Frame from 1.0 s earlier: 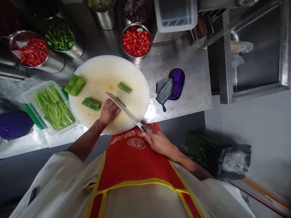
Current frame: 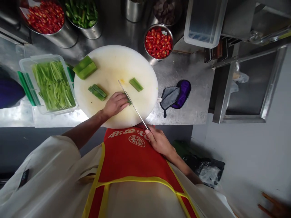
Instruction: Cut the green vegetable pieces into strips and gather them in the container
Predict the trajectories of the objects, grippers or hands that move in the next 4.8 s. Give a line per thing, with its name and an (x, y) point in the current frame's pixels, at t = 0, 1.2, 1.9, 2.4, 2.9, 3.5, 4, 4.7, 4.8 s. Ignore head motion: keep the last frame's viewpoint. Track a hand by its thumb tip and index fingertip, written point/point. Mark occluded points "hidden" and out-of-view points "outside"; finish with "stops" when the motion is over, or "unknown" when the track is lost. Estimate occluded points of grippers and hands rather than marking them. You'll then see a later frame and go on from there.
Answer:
left hand: (129, 104)/(129, 103) (129, 105)/(130, 103) (129, 104)/(130, 104) (128, 105)/(130, 103) (127, 104)/(130, 103) (127, 104)/(129, 103) (128, 105)/(130, 103) (122, 108)/(123, 108) (119, 111)/(121, 110)

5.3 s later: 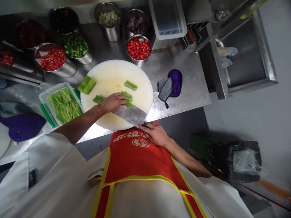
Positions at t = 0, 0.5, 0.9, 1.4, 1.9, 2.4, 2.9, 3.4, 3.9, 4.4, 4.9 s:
steel cleaver with black handle: (134, 116) (144, 133) (147, 130) (146, 129) (146, 128) (145, 127) (145, 127) (137, 120) (137, 121) (145, 116) (149, 112)
green pepper piece: (99, 99) hidden hidden hidden hidden hidden hidden hidden hidden hidden (106, 101)
left hand: (127, 107)/(127, 105) (126, 103)/(130, 94) (127, 102)/(128, 101) (126, 101)/(130, 98) (125, 99)/(127, 96) (124, 102)/(127, 101) (124, 99)/(126, 98) (129, 100)/(130, 98) (126, 99)/(129, 97) (128, 97)/(131, 94) (113, 105)/(109, 98)
right hand: (145, 133)/(138, 126) (156, 161)/(150, 151) (151, 160)/(148, 149) (148, 158)/(147, 148) (148, 157)/(146, 147) (148, 156)/(146, 146) (146, 155)/(146, 145) (134, 142)/(136, 129) (135, 145)/(137, 132) (143, 142)/(146, 129) (152, 136)/(151, 130)

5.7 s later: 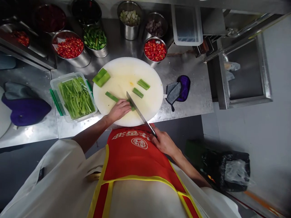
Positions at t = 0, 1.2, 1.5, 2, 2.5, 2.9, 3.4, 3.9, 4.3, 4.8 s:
steel cleaver with black handle: (140, 114) (137, 113) (138, 113) (136, 111) (137, 113) (136, 110) (136, 111) (135, 111) (136, 110) (138, 114)
right hand: (151, 135)/(148, 130) (149, 134)/(145, 128) (149, 136)/(146, 132) (145, 131)/(143, 129) (148, 135)/(145, 132) (146, 131)/(143, 129) (147, 133)/(144, 131) (146, 132)/(143, 130) (147, 133)/(145, 132) (149, 136)/(146, 133)

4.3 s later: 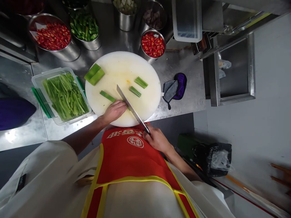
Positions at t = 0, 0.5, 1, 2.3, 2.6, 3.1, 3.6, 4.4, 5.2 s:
steel cleaver with black handle: (133, 110) (135, 113) (134, 109) (130, 122) (132, 135) (144, 140) (145, 139) (147, 136) (149, 129)
green pepper piece: (127, 105) (127, 105) (127, 105) (132, 105) (132, 104) (130, 102) (129, 102) (128, 105) (135, 105)
left hand: (126, 109)/(129, 109) (126, 109)/(129, 109) (126, 108)/(129, 108) (128, 110)/(129, 105) (128, 109)/(135, 100) (124, 104)/(127, 100) (124, 101)/(125, 99) (122, 108)/(123, 104) (132, 107)/(133, 102)
right hand: (145, 133)/(142, 132) (147, 136)/(144, 133) (146, 134)/(142, 130) (137, 144)/(131, 135) (149, 162)/(139, 153) (155, 171)/(148, 160) (154, 169)/(148, 159) (154, 166)/(149, 155) (149, 156)/(148, 141)

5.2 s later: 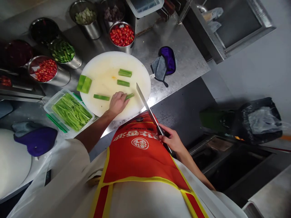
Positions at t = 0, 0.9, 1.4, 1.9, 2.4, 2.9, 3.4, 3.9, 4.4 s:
steel cleaver with black handle: (150, 112) (143, 113) (143, 109) (146, 108) (145, 107) (141, 109) (129, 105) (122, 109) (122, 109)
green pepper piece: (129, 96) (127, 97) (127, 96) (121, 90) (103, 80) stops
green pepper piece: (101, 97) (101, 97) (101, 97) (101, 97) (101, 97) (107, 101) (109, 100) (109, 98) (110, 96)
left hand: (128, 99)/(128, 95) (126, 100)/(128, 95) (130, 99)/(128, 92) (119, 92)/(122, 90) (105, 82)/(104, 77) (108, 103)/(113, 102) (117, 108)/(118, 106) (117, 109)/(118, 109) (116, 110)/(117, 112)
right hand: (158, 137)/(154, 124) (151, 137)/(146, 124) (152, 136)/(147, 122) (153, 134)/(150, 120) (154, 134)/(150, 120) (157, 134)/(150, 122) (143, 117)/(140, 116) (139, 121)/(137, 119) (140, 123)/(138, 120)

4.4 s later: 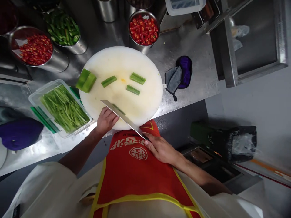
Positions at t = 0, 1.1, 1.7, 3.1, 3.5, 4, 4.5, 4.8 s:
steel cleaver with black handle: (126, 120) (127, 116) (124, 114) (123, 114) (127, 116) (122, 112) stops
left hand: (118, 116)/(118, 118) (122, 115)/(124, 113) stops
right hand: (145, 142)/(141, 134) (144, 138)/(139, 132) (139, 133)/(137, 128) (142, 136)/(138, 131) (145, 139)/(141, 133) (139, 132)/(136, 128) (142, 137)/(139, 132) (140, 134)/(137, 130)

